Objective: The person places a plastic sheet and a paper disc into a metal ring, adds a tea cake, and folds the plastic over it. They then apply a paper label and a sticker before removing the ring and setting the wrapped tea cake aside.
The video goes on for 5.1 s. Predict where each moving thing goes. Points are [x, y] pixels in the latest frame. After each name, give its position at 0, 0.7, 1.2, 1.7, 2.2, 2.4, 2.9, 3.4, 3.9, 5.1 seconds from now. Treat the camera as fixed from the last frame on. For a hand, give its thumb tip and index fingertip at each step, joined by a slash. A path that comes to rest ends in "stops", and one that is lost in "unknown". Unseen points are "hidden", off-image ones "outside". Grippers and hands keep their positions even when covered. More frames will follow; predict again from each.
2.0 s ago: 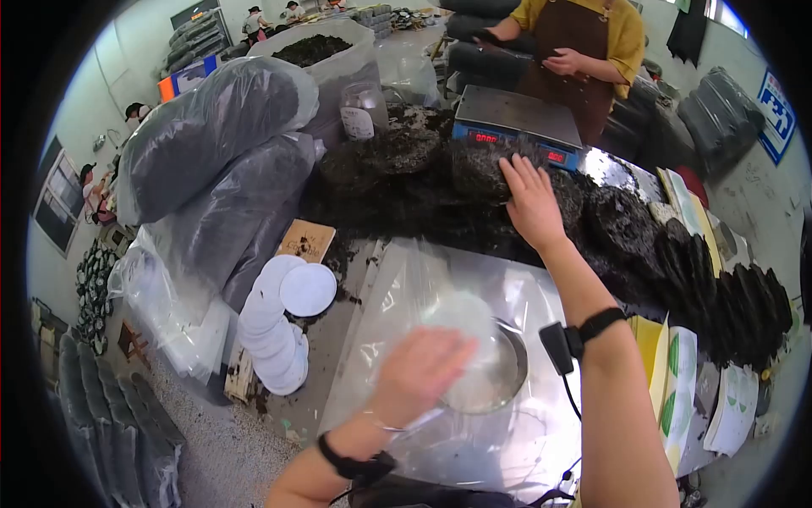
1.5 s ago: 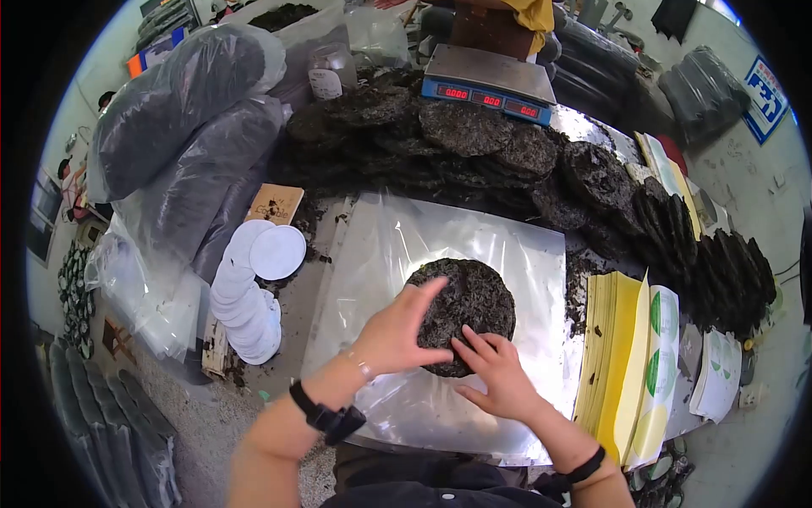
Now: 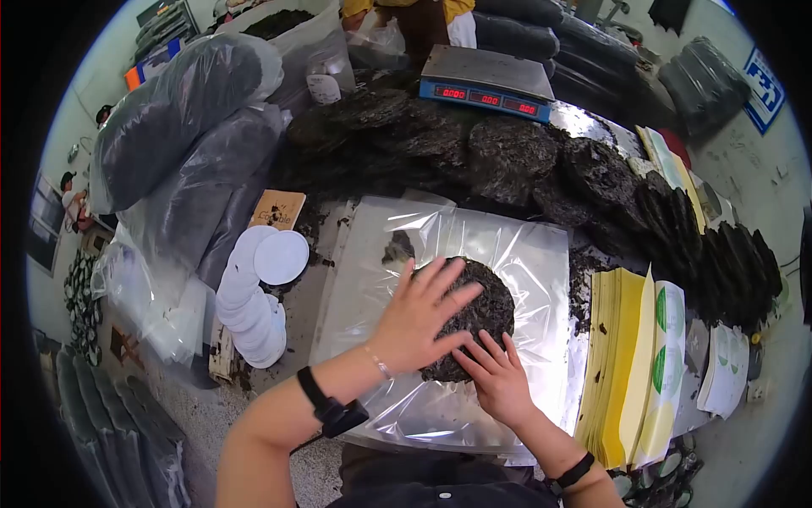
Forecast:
clear plastic sheet: [447, 324] [447, 324] [447, 324] [450, 322] [452, 305] [455, 286] [449, 334] [428, 348] [440, 364] [428, 352]
dark round tea cake: [458, 317] [453, 310] [461, 299] [458, 315] [458, 308] [456, 302] [448, 330] [438, 340] [437, 345] [441, 354]
round green sticker: hidden hidden hidden hidden [669, 306] [669, 306] [669, 306] [669, 306] [669, 306] [714, 390]
small paper label: hidden hidden hidden hidden hidden hidden hidden hidden [692, 326] [720, 370]
left hand: [466, 335]/[476, 286] [473, 349]/[477, 307] [467, 357]/[485, 307] [469, 362]/[491, 309] [434, 442]/[422, 419] [444, 367]/[427, 329] [464, 356]/[454, 344] [409, 351]/[377, 300] [425, 346]/[432, 337] [465, 384]/[454, 325]
right hand: [479, 376]/[459, 352] [483, 312]/[485, 294] [531, 177]/[512, 141] [514, 400]/[518, 417] [446, 390]/[460, 357] [439, 357]/[452, 328] [462, 316]/[509, 270] [427, 352]/[424, 325] [438, 353]/[443, 338] [720, 405]/[716, 397]

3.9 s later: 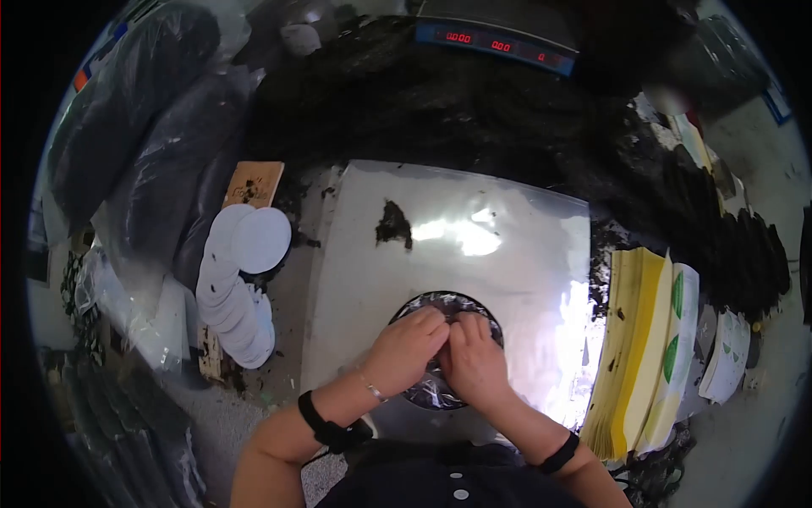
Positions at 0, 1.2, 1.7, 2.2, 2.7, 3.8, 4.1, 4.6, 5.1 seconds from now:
metal ring: [445, 349] [445, 349] [445, 349] [445, 349] [543, 459] [652, 477] [675, 423] [450, 309] [450, 309]
clear plastic sheet: [445, 349] [436, 342] [445, 342] [449, 343] [463, 372] hidden hidden hidden hidden
clear plastic sheet: hidden hidden hidden hidden [464, 439] [474, 329] [474, 319] [455, 312] [450, 303]
dark round tea cake: [445, 349] [451, 362] [436, 348] [434, 355] [472, 446] hidden hidden hidden hidden
round green sticker: [685, 292] [720, 387] [446, 355] [443, 352] [475, 384] hidden hidden hidden hidden
small paper label: [727, 353] [733, 380] hidden hidden hidden hidden hidden hidden hidden
left hand: [431, 348]/[439, 338] [477, 390]/[465, 325] [443, 360]/[461, 329] [398, 413]/[392, 395] [475, 473]/[497, 389] [546, 428]/[542, 421] [547, 432]/[541, 426] [555, 421]/[549, 410] [284, 260]/[271, 247]
right hand: [446, 353]/[451, 336] [725, 409]/[722, 397] [441, 402]/[449, 341] [408, 374]/[393, 334] [433, 415]/[423, 381] [661, 468]/[620, 462] [661, 420]/[640, 410] [430, 451]/[423, 432] [528, 412]/[531, 392]

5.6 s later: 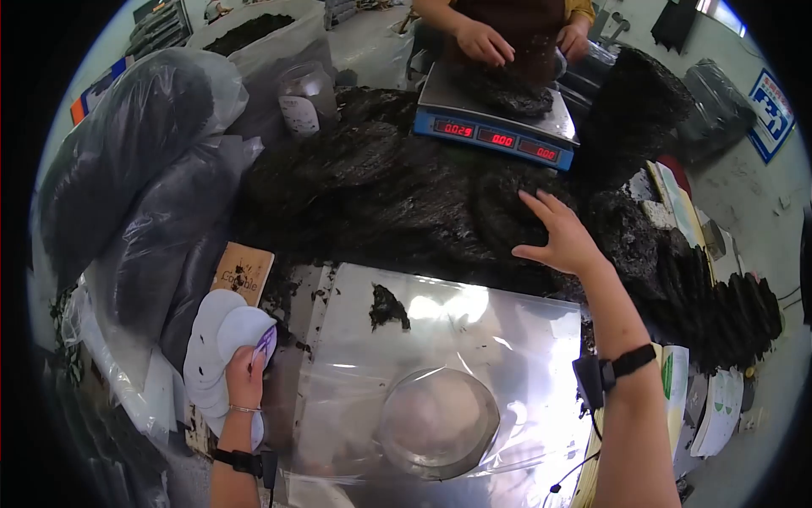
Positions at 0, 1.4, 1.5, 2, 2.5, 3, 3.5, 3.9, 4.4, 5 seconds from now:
clear plastic sheet: [438, 400] [438, 400] [438, 400] [438, 400] [438, 400] [438, 400] [433, 423] [438, 385] [444, 414] [425, 425]
dark round tea cake: [520, 210] [438, 417] [439, 421] [437, 437] hidden hidden hidden hidden hidden hidden
dark round tea cake: hidden [525, 222] [525, 222] [542, 255] [438, 432] [438, 418] [444, 505] [443, 499] [448, 453] [485, 457]
left hand: [264, 354]/[257, 354] [417, 448]/[428, 388] [426, 456]/[433, 393] [356, 398]/[341, 363] [466, 459]/[484, 422] [462, 448]/[474, 401] outside [447, 491]/[421, 475] [402, 417]/[366, 370] [443, 453]/[461, 414]
right hand: [525, 241]/[531, 189] [439, 455]/[442, 398] [442, 459]/[442, 403] [578, 326]/[558, 290] [463, 489]/[447, 466] [469, 479]/[473, 458] outside [453, 442]/[456, 418] [436, 439]/[430, 409] [449, 435]/[461, 418]

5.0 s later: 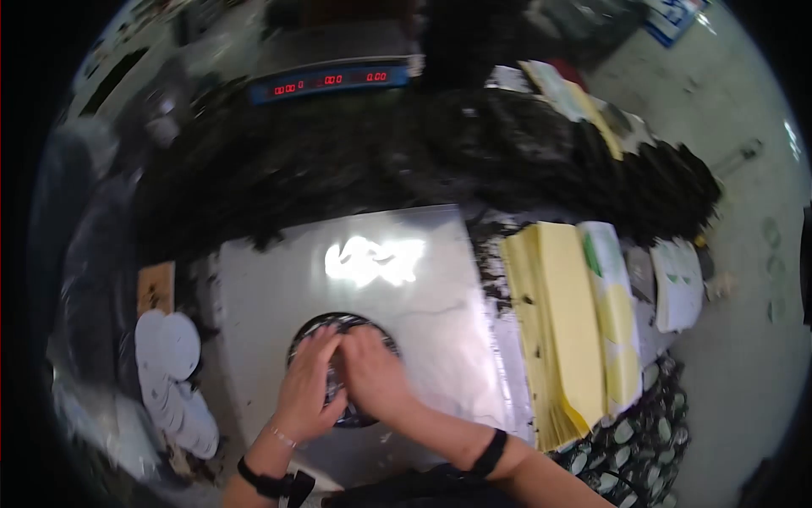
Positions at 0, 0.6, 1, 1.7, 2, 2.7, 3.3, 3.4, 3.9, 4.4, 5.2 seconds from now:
metal ring: [345, 370] [345, 370] [345, 370] [345, 370] [345, 370] [527, 491] [583, 476] [600, 460] [612, 392] [360, 361] [360, 369]
clear plastic sheet: [345, 368] [333, 373] [347, 368] [362, 363] [357, 372] [525, 381] hidden hidden hidden hidden hidden
clear plastic sheet: hidden hidden hidden hidden hidden [362, 352] [362, 352] [367, 351] [369, 351] [362, 375] [361, 348]
dark round tea cake: [345, 368] [381, 366] [350, 382] [304, 380] [284, 402] [541, 487] hidden hidden hidden hidden hidden
round green sticker: [601, 251] [605, 253] [667, 270] [332, 377] [330, 387] hidden hidden hidden hidden hidden hidden
left hand: [340, 383]/[338, 338] [351, 390]/[349, 346] [380, 398]/[346, 344] [357, 397]/[345, 366] [284, 381]/[276, 354] [451, 440]/[434, 419] [491, 428]/[480, 428] [486, 424]/[481, 423] [491, 431]/[485, 424] [473, 438]/[476, 432] [193, 362]/[193, 366]
right hand: [346, 365]/[348, 344] [590, 270]/[593, 254] [688, 286]/[682, 283] [324, 390]/[303, 354] [322, 410]/[296, 373] outside [592, 483]/[572, 468] [608, 476]/[588, 458] [597, 408]/[589, 384] [358, 461]/[343, 441] [449, 289]/[442, 279]

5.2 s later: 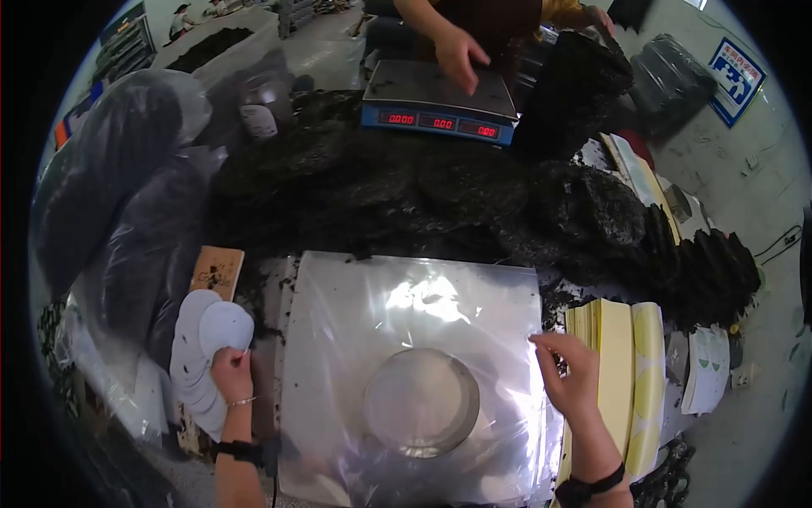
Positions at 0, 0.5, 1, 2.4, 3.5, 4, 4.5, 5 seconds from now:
clear plastic sheet: [416, 384] [416, 384] [416, 384] [416, 384] [416, 384] [416, 384] [413, 350] [418, 375]
dark round tea cake: [472, 188] [466, 178] [432, 412] hidden hidden hidden hidden hidden
dark round tea cake: hidden hidden [483, 216] [421, 422] [429, 424] [427, 423] [426, 450] [432, 404]
left hand: [241, 354]/[240, 357] [257, 393]/[253, 375] [391, 455]/[383, 444] [252, 366]/[290, 340] [453, 423]/[452, 380] [450, 413]/[447, 383] [434, 457]/[405, 435] [388, 415]/[349, 371]
right hand: [538, 351]/[536, 342] [470, 215]/[455, 182] [458, 446]/[439, 436] [457, 448]/[428, 436] [453, 431]/[451, 414] outside [442, 413]/[442, 383] [413, 406]/[413, 375]

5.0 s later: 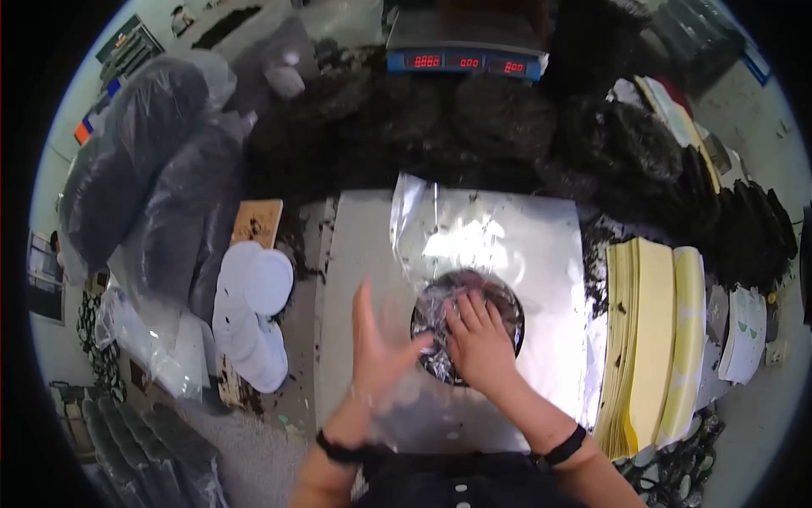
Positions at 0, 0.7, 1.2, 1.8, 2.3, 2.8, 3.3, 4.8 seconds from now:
metal ring: [467, 328] [467, 328] [467, 328] [467, 328] [467, 328] [467, 328] [467, 328] [587, 504]
clear plastic sheet: [459, 311] [469, 333] [448, 321] [446, 321] [449, 324] [466, 332] [469, 336] hidden
dark round tea cake: [467, 328] [472, 322] [494, 353] [497, 355] [500, 357] [462, 334] [451, 325] hidden
round green sticker: hidden hidden hidden [691, 410] [691, 408] [480, 338] [466, 340] hidden
yellow sticker backing sheet: [685, 343] [685, 343] [697, 352] [655, 345] stops
left hand: [424, 344]/[385, 298] [462, 343]/[478, 292] [467, 348]/[489, 315] [461, 346]/[483, 314] [477, 367]/[487, 315] [488, 350]/[474, 312] [462, 383]/[463, 350] [556, 433]/[541, 426]
right hand: [451, 338]/[451, 304] [467, 338]/[479, 300] [672, 445]/[689, 422] [668, 425]/[675, 416] [702, 430]/[699, 432] [483, 394]/[492, 344] [455, 342]/[449, 301] [620, 502]/[582, 499]

